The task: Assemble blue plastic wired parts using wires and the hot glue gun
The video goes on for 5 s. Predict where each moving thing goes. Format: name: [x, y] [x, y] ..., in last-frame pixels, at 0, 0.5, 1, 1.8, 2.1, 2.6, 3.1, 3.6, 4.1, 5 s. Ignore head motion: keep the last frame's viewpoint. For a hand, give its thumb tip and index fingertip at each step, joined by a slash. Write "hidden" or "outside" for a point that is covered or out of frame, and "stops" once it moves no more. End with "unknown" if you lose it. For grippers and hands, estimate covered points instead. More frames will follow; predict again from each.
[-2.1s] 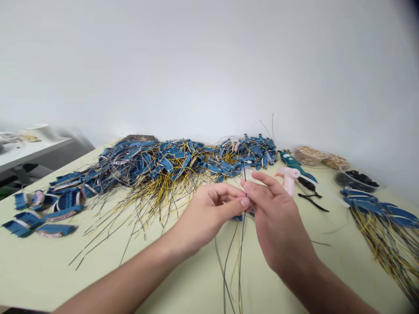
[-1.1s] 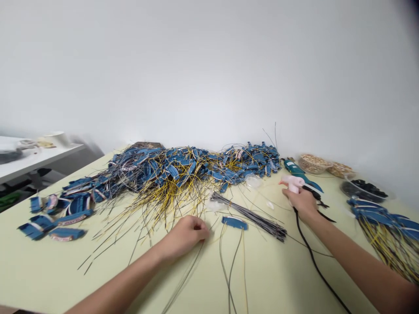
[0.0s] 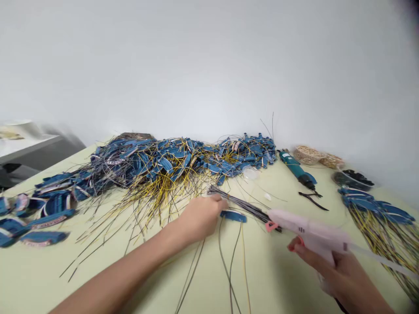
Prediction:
pink hot glue gun: [313, 237] [265, 224] [254, 215] [248, 209] [249, 209] [248, 210] [247, 208] [254, 215] [248, 211] [251, 212]
blue plastic part with attached wires: [234, 216] [227, 216] [225, 211] [223, 207] [223, 207] [226, 205] [225, 207] [223, 207] [221, 204] [221, 202]
left hand: [214, 218]/[227, 212] [218, 222]/[226, 212] [220, 224]/[222, 216] [213, 220]/[229, 204] [215, 205]/[242, 208] [235, 208]/[239, 213] [235, 207]/[242, 210] [236, 207]/[237, 209] [235, 204]/[236, 207] [236, 204]/[236, 210]
right hand: [295, 244]/[293, 249] [258, 239]/[263, 249] [252, 234]/[261, 241] [249, 230]/[255, 235] [252, 234]/[257, 238] [251, 236]/[254, 242] [254, 237]/[255, 240] [262, 242]/[262, 247] [258, 234]/[257, 237] [261, 236]/[259, 240]

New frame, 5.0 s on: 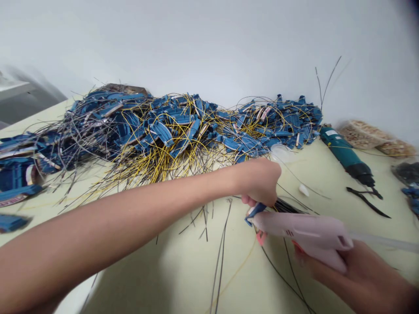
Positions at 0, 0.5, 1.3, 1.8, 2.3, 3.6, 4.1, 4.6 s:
pink hot glue gun: [308, 233] [309, 232] [306, 231] [307, 231] [307, 231] [304, 229] [304, 227] [304, 225]
right hand: [299, 250]/[288, 248] [298, 251]/[296, 262] [295, 246]/[286, 237] [295, 243]/[286, 235] [290, 245]/[280, 233] [291, 248]/[286, 247] [290, 242]/[285, 240] [289, 241]/[281, 231]

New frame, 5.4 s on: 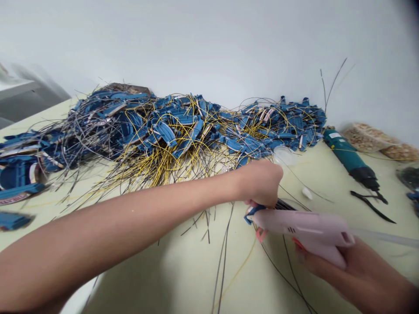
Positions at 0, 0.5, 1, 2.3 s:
pink hot glue gun: [309, 231] [310, 230] [309, 230] [322, 237]
right hand: [295, 245]/[286, 236] [294, 242]/[282, 221] [294, 243]/[282, 228] [303, 253]/[299, 253]

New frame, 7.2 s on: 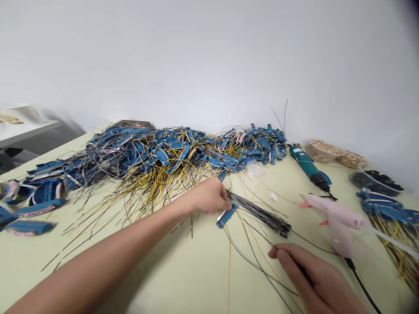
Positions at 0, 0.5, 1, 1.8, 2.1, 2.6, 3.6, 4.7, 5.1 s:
single grey wire: [274, 247] [256, 237] [247, 235] [244, 232] [244, 233] [243, 232] [240, 232] [239, 231] [237, 230]
left hand: [232, 208]/[225, 211] [231, 211]/[227, 215] [230, 211]/[226, 216] [230, 210]/[227, 215] [230, 211]/[226, 216] [205, 216]/[210, 214] [214, 226]/[217, 220] stops
right hand: [275, 253]/[267, 263] [257, 243]/[259, 260] [249, 236]/[256, 257] [244, 233]/[255, 252] [242, 234]/[256, 252] [242, 234]/[255, 251] [242, 233]/[251, 249] [243, 232]/[250, 249] [238, 231]/[246, 249]

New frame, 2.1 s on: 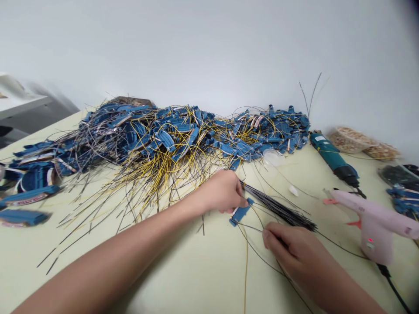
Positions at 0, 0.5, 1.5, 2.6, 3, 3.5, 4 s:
single grey wire: [264, 232] [262, 230] [259, 230] [258, 229] [255, 228] [253, 228] [257, 235]
left hand: [247, 206]/[242, 211] [221, 214]/[226, 210] [230, 223]/[233, 217] [229, 223]/[230, 218] [229, 223]/[231, 217] [221, 221]/[232, 207] [221, 225]/[258, 201]
right hand: [263, 233]/[278, 254] [261, 232]/[277, 253] [261, 231]/[272, 250] [262, 231]/[271, 251] [257, 229]/[266, 250] [256, 230]/[253, 235] [258, 224]/[254, 226]

